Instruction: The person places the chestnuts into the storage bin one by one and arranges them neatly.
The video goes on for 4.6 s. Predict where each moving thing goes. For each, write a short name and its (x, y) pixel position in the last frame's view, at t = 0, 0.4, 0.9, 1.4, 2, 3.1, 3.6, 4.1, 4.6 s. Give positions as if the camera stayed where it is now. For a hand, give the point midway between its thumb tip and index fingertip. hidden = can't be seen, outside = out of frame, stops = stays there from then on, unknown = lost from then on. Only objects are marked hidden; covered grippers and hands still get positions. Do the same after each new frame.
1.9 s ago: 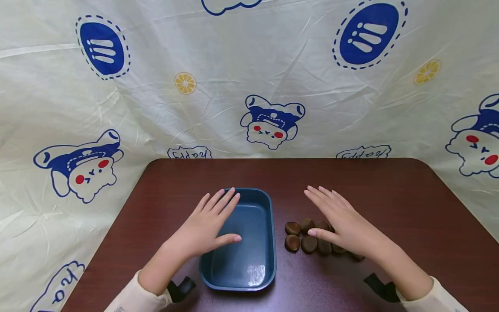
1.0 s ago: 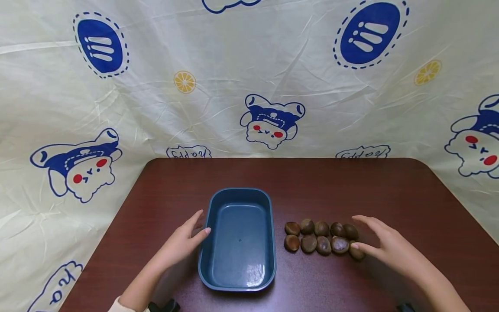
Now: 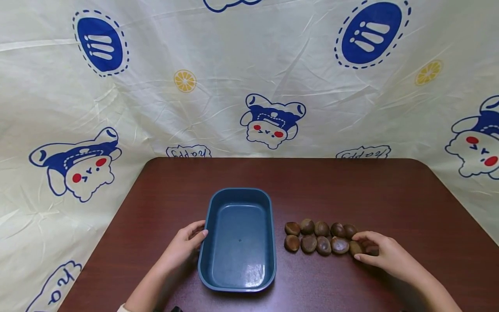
brown chestnut: (356, 250) (354, 236) (320, 223) (271, 225) (229, 244) (225, 255) stops
right hand: (359, 245) (359, 233) (326, 221) (276, 224) (235, 243) (232, 254) (230, 242) (255, 224) (304, 216)

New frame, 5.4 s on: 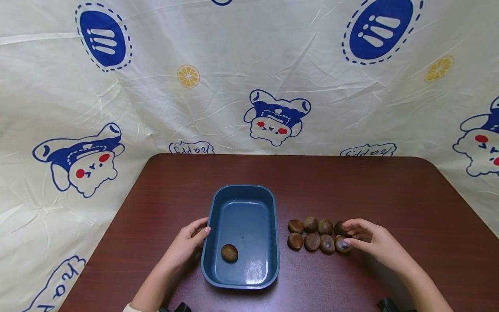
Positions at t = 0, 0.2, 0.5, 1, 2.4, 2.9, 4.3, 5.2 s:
brown chestnut: (342, 244) (342, 244) (342, 244) (342, 246) (279, 212) (240, 214) (226, 238) (225, 237)
right hand: (350, 232) (350, 236) (348, 238) (350, 241) (287, 209) (249, 212) (235, 236) (235, 225)

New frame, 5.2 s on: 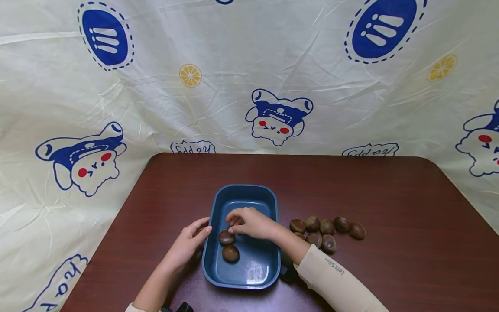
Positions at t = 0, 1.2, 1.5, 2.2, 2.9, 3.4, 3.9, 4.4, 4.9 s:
brown chestnut: (329, 244) (329, 244) (329, 244) (328, 245) (325, 235) (289, 213) (249, 210) (230, 212) (230, 221)
right hand: (237, 225) (315, 218) (329, 228) (332, 239) (331, 230) (296, 208) (256, 205) (238, 208) (237, 216)

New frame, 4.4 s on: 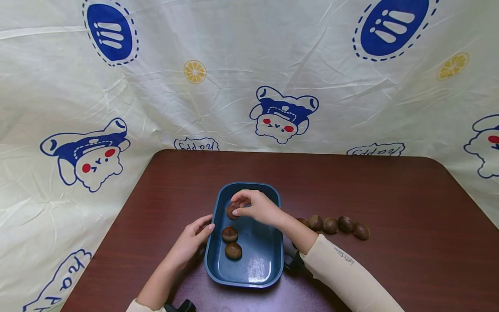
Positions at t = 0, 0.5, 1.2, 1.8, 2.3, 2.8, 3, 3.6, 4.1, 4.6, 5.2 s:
brown chestnut: (234, 211) (233, 219) (231, 226) stops
brown chestnut: (318, 240) (318, 240) (318, 240) (318, 240) (318, 240) (318, 240) (318, 240) (317, 241) (317, 242) (316, 229) (291, 207)
right hand: (241, 207) (240, 214) (240, 220) (243, 209) (272, 202) (315, 215) (325, 223) (324, 234) (324, 236) (322, 224) (298, 204)

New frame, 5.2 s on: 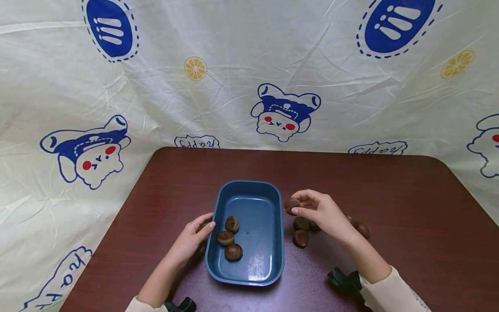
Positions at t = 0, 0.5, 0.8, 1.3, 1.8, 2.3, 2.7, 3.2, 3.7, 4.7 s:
brown chestnut: (292, 206) (261, 194) (246, 197) (239, 208) (237, 211) (235, 212) stops
right hand: (299, 202) (268, 192) (255, 195) (246, 205) (245, 206) (247, 208) (246, 210) (248, 199) (270, 194) (305, 229)

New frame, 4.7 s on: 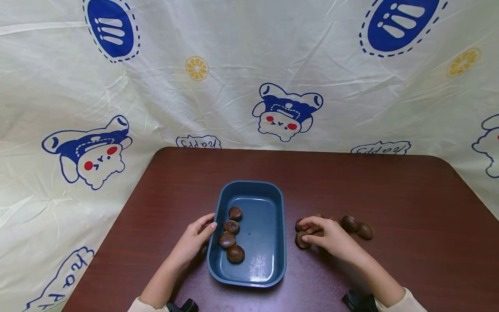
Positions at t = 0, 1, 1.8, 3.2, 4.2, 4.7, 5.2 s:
brown chestnut: (302, 239) (303, 235) (272, 204) (240, 201) stops
right hand: (308, 230) (309, 230) (280, 200) (249, 198) (250, 200) (255, 191) (276, 189)

